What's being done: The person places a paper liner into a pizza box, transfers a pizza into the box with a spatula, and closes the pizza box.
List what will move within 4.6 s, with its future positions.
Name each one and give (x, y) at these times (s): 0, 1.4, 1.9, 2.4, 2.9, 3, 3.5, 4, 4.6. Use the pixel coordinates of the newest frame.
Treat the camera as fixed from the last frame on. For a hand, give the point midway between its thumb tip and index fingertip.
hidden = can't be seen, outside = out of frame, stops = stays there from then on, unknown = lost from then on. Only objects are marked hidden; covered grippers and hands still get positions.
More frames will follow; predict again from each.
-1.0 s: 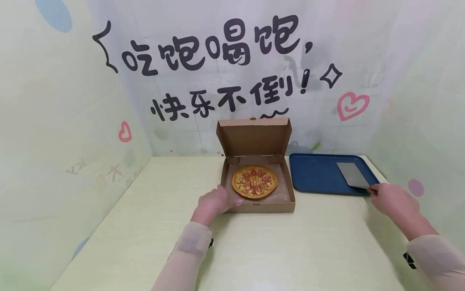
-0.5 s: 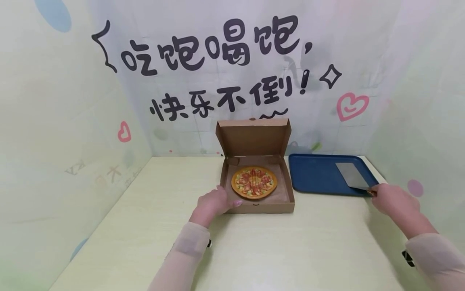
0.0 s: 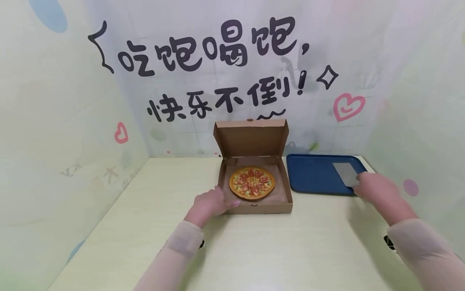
cardboard pizza box: (253, 169) (253, 169) (254, 175) (253, 183) stops
left hand: (221, 195) (212, 126) (209, 138) (212, 160) (217, 181) (217, 185) (217, 199) (223, 194) (232, 202)
right hand: (351, 185) (282, 130) (284, 145) (283, 162) (280, 179) (280, 182) (280, 192) (277, 195) (271, 200)

